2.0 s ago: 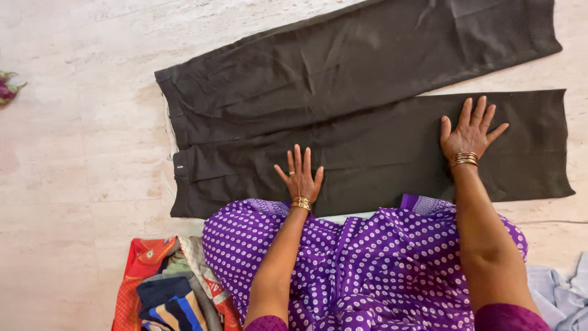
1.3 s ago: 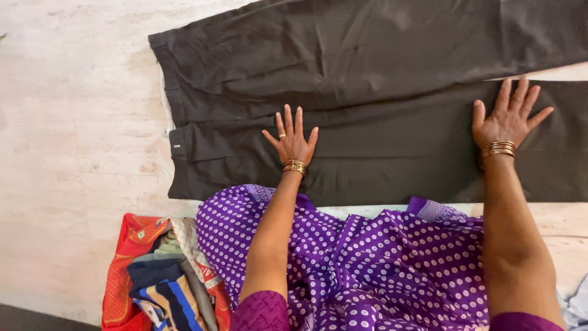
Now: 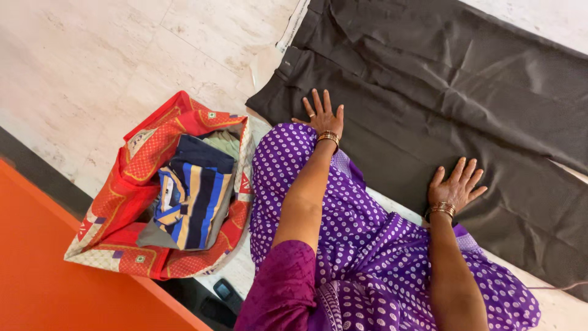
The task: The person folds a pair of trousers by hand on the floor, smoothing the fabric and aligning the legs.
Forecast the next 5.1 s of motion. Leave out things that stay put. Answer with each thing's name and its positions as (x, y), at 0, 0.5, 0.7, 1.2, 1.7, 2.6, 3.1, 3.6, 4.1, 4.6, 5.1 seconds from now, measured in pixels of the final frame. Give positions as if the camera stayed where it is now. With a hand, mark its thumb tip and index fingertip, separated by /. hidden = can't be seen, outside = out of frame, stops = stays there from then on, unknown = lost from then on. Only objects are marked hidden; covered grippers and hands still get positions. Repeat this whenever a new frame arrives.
dark brown trousers: (464, 124) (477, 123) (472, 119) (467, 117) (476, 116) (482, 123) (484, 127) (492, 129) (502, 130) (494, 119) (469, 110)
left hand: (342, 107)/(325, 92) (397, 120)/(389, 94) (400, 118)/(393, 92) (407, 115)/(403, 89) (409, 112)/(403, 85) (413, 111)/(409, 84) (430, 120)/(436, 94) (441, 116)/(451, 92) (440, 116)/(449, 91) (448, 109)/(455, 83) (367, 24)/(356, 6)
right hand: (441, 167)/(464, 158) (451, 165)/(474, 154) (457, 162)/(484, 150) (525, 280)/(519, 281) outside unknown

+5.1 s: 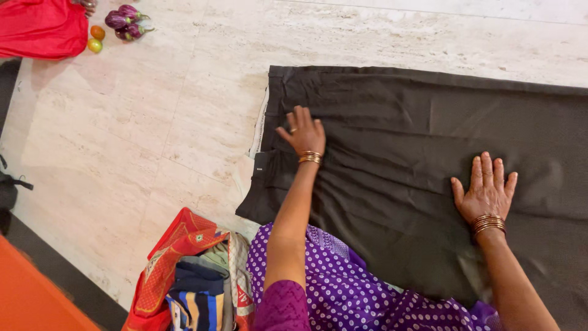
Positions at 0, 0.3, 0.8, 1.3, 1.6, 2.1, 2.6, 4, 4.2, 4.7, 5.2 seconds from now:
dark brown trousers: (441, 188) (447, 187) (460, 192) (474, 193) (472, 190) (459, 188) (468, 185) (441, 203) (447, 205) (449, 201) (449, 167)
left hand: (320, 123)/(306, 111) (360, 110)/(349, 88) (431, 165)/(424, 139) (427, 169)/(423, 144) (427, 168)/(424, 142) (419, 166)/(415, 140) (304, 181)/(291, 171) (256, 195)/(254, 206) (245, 189)/(246, 195) (222, 144)/(223, 141) (246, 108)/(242, 100)
right hand: (452, 179)/(477, 157) (452, 179)/(477, 156) (454, 169)/(479, 146) outside (558, 233)/outside outside outside outside outside outside outside

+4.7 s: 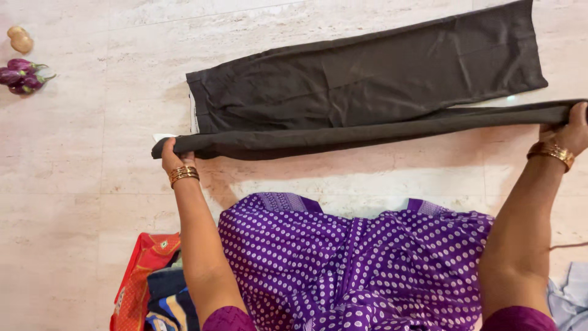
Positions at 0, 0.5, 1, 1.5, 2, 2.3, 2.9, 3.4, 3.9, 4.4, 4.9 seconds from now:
dark brown trousers: (367, 106) (358, 84) (366, 104) (380, 119) (388, 120) (388, 120) (391, 125) (394, 113) (374, 109) (366, 106) (361, 114)
left hand: (170, 138)/(170, 138) (184, 96)/(177, 96) (288, 149)/(273, 130) (302, 165)/(288, 141) (303, 145)/(289, 133) (311, 147)/(295, 131) (315, 147)/(299, 131) (304, 131)/(293, 122) (271, 94)/(266, 82) (270, 92)/(266, 77) (240, 87)/(240, 79)
right hand: outside/(586, 91) (518, 32)/(533, 12) (441, 130)/(451, 123) (454, 145)/(462, 137) (547, 123)/(547, 123) (550, 120)/(549, 129) (558, 139)/(559, 142) (459, 106)/(466, 98) (441, 98)/(442, 95) (421, 94)/(430, 81) (422, 99)/(429, 88)

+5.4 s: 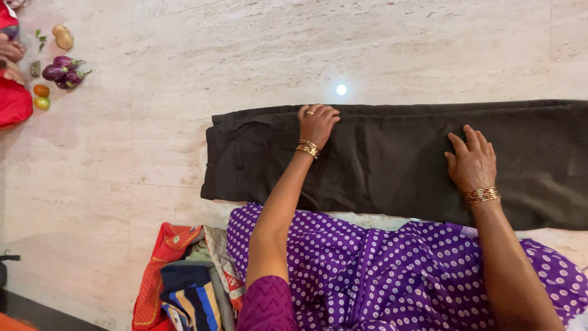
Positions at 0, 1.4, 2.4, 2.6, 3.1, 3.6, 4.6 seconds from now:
dark brown trousers: (404, 164) (421, 163) (397, 158) (389, 161) (384, 161) (384, 164) (398, 160)
left hand: (337, 118)/(335, 114) (376, 155)/(363, 132) (379, 150)/(367, 129) (378, 153)/(368, 132) (259, 125)/(256, 119) (270, 122)/(254, 110) (354, 161)/(341, 140)
right hand: (447, 154)/(452, 134) (464, 130)/(465, 119) (382, 158)/(397, 133) (384, 158)/(400, 134) (387, 160)/(399, 137) (385, 160)/(396, 137) (411, 157)/(427, 133)

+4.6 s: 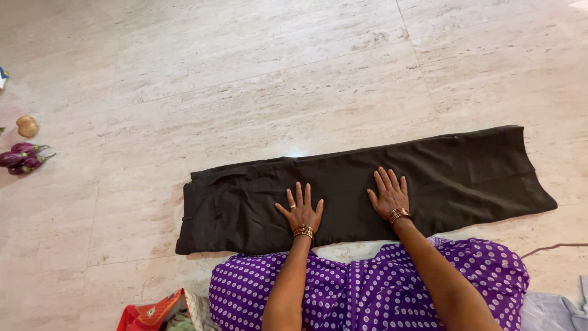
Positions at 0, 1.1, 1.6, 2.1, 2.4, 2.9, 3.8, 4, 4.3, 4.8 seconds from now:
dark brown trousers: (358, 195) (367, 197) (371, 198) (380, 195) (373, 196) (377, 196) (382, 193) (380, 193) (380, 199) (368, 192)
left hand: (322, 200)/(307, 183) (347, 198)/(336, 179) (345, 199)/(334, 180) (343, 199)/(334, 181) (342, 199)/(332, 181) (400, 210)/(393, 187) (414, 215)/(410, 190) (408, 209)/(402, 186) (351, 172)/(339, 153) (357, 166)/(348, 148)
right hand: (368, 191)/(376, 170) (369, 194)/(383, 174) (442, 166)/(461, 150) (456, 155)/(475, 139) (459, 160)/(476, 145) (450, 177)/(465, 158) (434, 177)/(446, 154) (437, 173)/(451, 151) (442, 172)/(454, 151) (365, 170)/(377, 149)

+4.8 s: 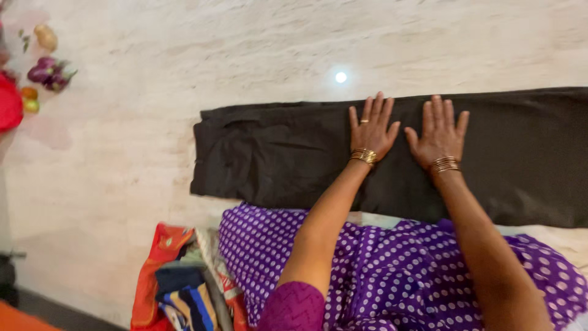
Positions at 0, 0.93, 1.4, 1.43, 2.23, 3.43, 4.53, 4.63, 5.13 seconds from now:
dark brown trousers: (404, 156) (375, 156) (363, 152) (363, 152) (375, 161) (418, 163) (443, 169) (435, 170) (395, 165)
left hand: (398, 123)/(389, 97) (368, 123)/(357, 97) (342, 125)/(328, 102) (331, 127)/(315, 105) (314, 143)/(292, 126) (389, 179)/(373, 154) (381, 179)/(367, 155) (382, 180)/(369, 155) (384, 183)/(371, 157)

